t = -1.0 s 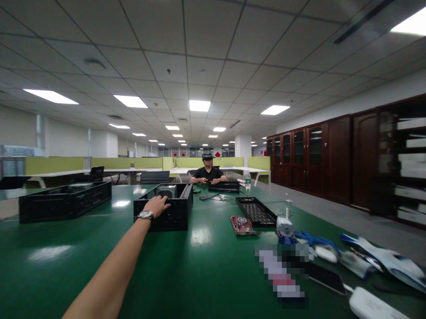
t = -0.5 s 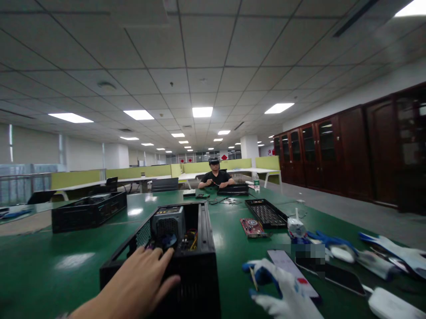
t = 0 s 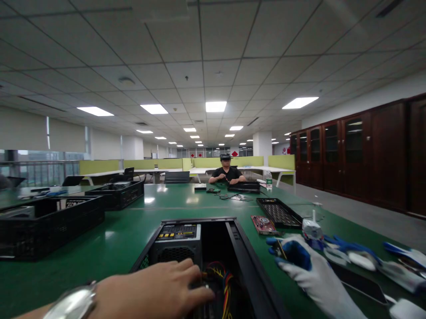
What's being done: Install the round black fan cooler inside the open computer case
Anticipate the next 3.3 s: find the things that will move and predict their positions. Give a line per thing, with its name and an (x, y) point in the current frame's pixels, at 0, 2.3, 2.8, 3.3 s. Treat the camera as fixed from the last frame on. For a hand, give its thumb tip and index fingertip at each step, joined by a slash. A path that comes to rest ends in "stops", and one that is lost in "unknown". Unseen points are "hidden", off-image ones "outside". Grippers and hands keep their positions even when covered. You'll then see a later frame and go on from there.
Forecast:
round black fan cooler: hidden (145, 295) (173, 303) (177, 308)
small square CPU chip: (281, 251) hidden (273, 237) (275, 252)
left hand: (178, 311)/(211, 300) outside/(178, 277) outside/(208, 276) outside/(208, 277)
right hand: (280, 259)/(277, 253) (206, 231)/(196, 226) (277, 233)/(277, 222) (280, 248)/(280, 238)

